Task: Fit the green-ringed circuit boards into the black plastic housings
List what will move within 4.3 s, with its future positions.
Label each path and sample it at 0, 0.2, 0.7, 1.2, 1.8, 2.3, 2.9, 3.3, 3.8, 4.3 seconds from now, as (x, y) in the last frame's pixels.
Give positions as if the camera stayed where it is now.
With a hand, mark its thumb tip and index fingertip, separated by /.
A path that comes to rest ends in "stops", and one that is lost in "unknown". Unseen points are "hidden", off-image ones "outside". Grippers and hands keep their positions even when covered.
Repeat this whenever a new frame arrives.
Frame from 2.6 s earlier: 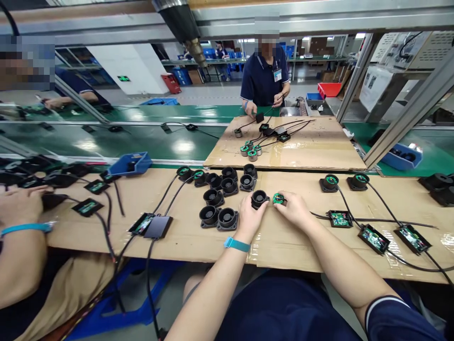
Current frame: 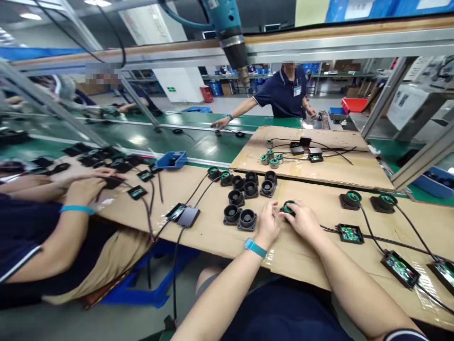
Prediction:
black plastic housing: (288, 210) (291, 210) (251, 234) (98, 169) (200, 174) stops
green-ringed circuit board with cable: (289, 207) (289, 205) (245, 231) (91, 166) (169, 169) (199, 171) stops
black plastic housing: (247, 220) (247, 220) (247, 220) (247, 220) (247, 220) (247, 220) (282, 217) (277, 216) stops
green-ringed circuit board with cable: hidden hidden hidden hidden hidden (276, 139) (331, 140) (318, 180) (293, 213) (292, 209)
left hand: (282, 212)/(277, 203) (296, 204)/(284, 199) (253, 239)/(257, 225) (138, 164)/(114, 157) (199, 174)/(200, 168) (249, 233)/(245, 198) (290, 223)/(281, 211) (284, 221)/(277, 209) (279, 217)/(271, 205) (281, 218)/(275, 206)
right hand: (286, 211)/(286, 206) (311, 197)/(309, 198) (312, 197)/(310, 203) (293, 202)/(295, 210) (266, 165)/(264, 155) (274, 143)/(277, 137) (320, 137)/(326, 132) (307, 188)/(315, 172) (291, 219)/(291, 209) (291, 214)/(291, 201)

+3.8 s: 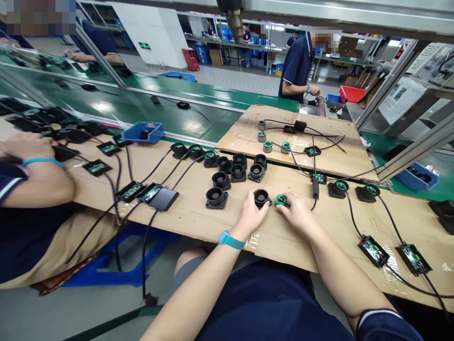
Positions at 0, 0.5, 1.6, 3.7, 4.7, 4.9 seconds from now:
black plastic housing: (261, 198) (264, 200) (268, 206) (396, 208) (401, 209) (401, 209)
green-ringed circuit board with cable: (281, 200) (282, 196) (269, 204) hidden (406, 205) (406, 205)
black plastic housing: (256, 172) (256, 172) (256, 172) (254, 198) (256, 194) (255, 195)
green-ringed circuit board with cable: (285, 147) (285, 147) (285, 147) (285, 147) (300, 150) (305, 151)
left hand: (267, 203)/(260, 190) (269, 204)/(264, 191) (276, 219)/(263, 189) (258, 201)/(252, 189) (259, 200)/(250, 182) (260, 200)/(249, 184)
right hand: (278, 206)/(279, 196) (279, 200)/(281, 187) (264, 212)/(264, 202) (396, 196)/(402, 200) unknown

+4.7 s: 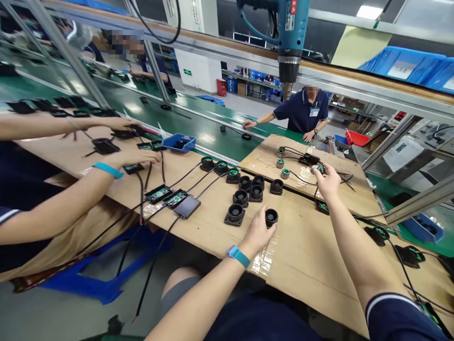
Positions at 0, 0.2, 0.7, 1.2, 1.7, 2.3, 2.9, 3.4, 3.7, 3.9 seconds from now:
black plastic housing: (271, 218) (270, 218) (270, 219) (270, 217) (279, 226) (281, 229) (281, 230) (292, 220) (292, 222) (288, 228)
green-ringed circuit board with cable: (319, 184) (325, 186) (289, 226) (288, 226) (286, 226) (280, 226) (281, 227) (294, 219) (292, 220) (289, 226)
left hand: (273, 224)/(268, 205) (275, 224)/(267, 206) (274, 224)/(265, 206) (275, 223)/(268, 211) (277, 228)/(277, 215) (274, 229)/(277, 219) (283, 248)/(275, 215) (272, 230)/(267, 209) (272, 230)/(269, 212) (277, 231)/(272, 216)

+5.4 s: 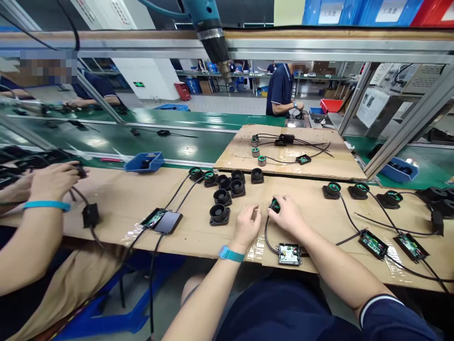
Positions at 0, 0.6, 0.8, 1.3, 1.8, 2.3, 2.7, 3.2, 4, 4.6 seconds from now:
black plastic housing: (275, 207) (324, 192) (330, 190) stops
green-ringed circuit board with cable: (275, 204) (326, 187) (331, 186) stops
black plastic housing: (219, 215) (221, 212) (243, 213) (259, 209) (254, 208) (250, 208) (252, 209) (251, 207) (249, 210) (258, 215)
green-ringed circuit board with cable: (262, 160) (262, 160) (262, 160) (262, 157) (278, 181) (270, 219) (270, 219) (264, 216) (267, 210) (259, 214)
left hand: (258, 211)/(260, 206) (230, 211)/(225, 206) (246, 215)/(244, 205) (262, 216)/(254, 200) (259, 212)/(251, 202) (257, 210)/(245, 198) (273, 225)/(268, 209) (271, 222)/(262, 211) (258, 213)/(247, 204) (260, 218)/(256, 208)
right hand: (270, 208)/(273, 196) (330, 193)/(323, 183) (334, 187)/(330, 179) (254, 158)/(265, 159) (272, 184)/(272, 183) (273, 216)/(273, 217) (277, 215)/(279, 220) (272, 221)/(274, 220) (266, 216)/(265, 206) (256, 222)/(259, 207)

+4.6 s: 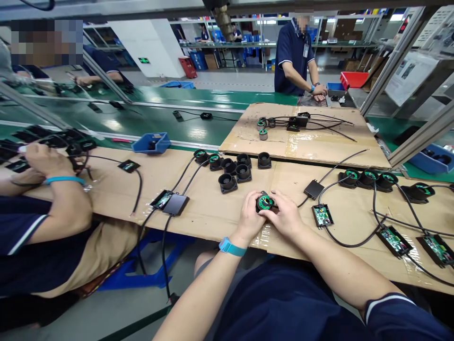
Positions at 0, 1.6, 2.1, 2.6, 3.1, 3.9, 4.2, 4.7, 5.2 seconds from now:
black plastic housing: (264, 204) (269, 198) (271, 194) (106, 207) (147, 158) (178, 162) stops
green-ringed circuit board with cable: (265, 202) (269, 196) (271, 192) (206, 173) (141, 153) (175, 158) stops
black plastic housing: (228, 183) (228, 183) (228, 183) (228, 183) (228, 183) (228, 180) (241, 189) (244, 195) (249, 197)
green-ringed circuit board with cable: (263, 134) (263, 134) (263, 134) (263, 134) (263, 134) (270, 147) (265, 206) (266, 209) (269, 197)
left hand: (267, 207)/(262, 196) (250, 203)/(251, 191) (282, 195)/(273, 192) (112, 201)/(115, 192) (148, 154)/(145, 150) (235, 183)/(220, 165) (245, 192)/(239, 183) (253, 198)/(237, 187) (252, 201)/(246, 188)
right hand: (262, 211)/(266, 195) (267, 203)/(267, 195) (287, 188)/(284, 183) (286, 190)/(281, 188) (271, 151)/(269, 144) (265, 154)/(273, 151) (258, 212)/(270, 206) (265, 218)/(264, 206) (264, 204)/(266, 189)

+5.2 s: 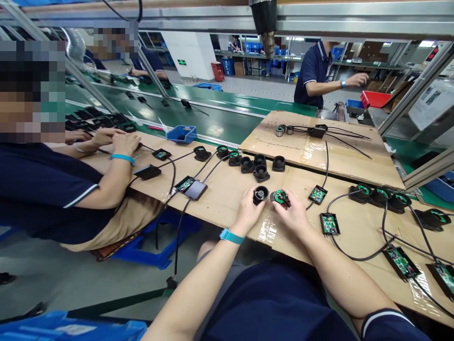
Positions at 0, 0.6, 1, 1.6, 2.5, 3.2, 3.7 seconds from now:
black plastic housing: (260, 195) (271, 203) (265, 203) (277, 195) (231, 190) (287, 190) (335, 190)
green-ringed circuit board with cable: (280, 197) (272, 200) (268, 202) (278, 192) (231, 187) (290, 188) hidden
left hand: (263, 199)/(260, 186) (267, 208)/(270, 193) (269, 212)/(264, 193) (255, 201)/(254, 189) (234, 193)/(238, 187) (291, 193)/(294, 186) (339, 194)/(350, 182)
right hand: (275, 203)/(278, 189) (264, 209)/(270, 194) (263, 210)/(267, 202) (272, 199)/(274, 196) (272, 205)/(278, 203) (310, 297)/(303, 279) (323, 289)/(322, 282)

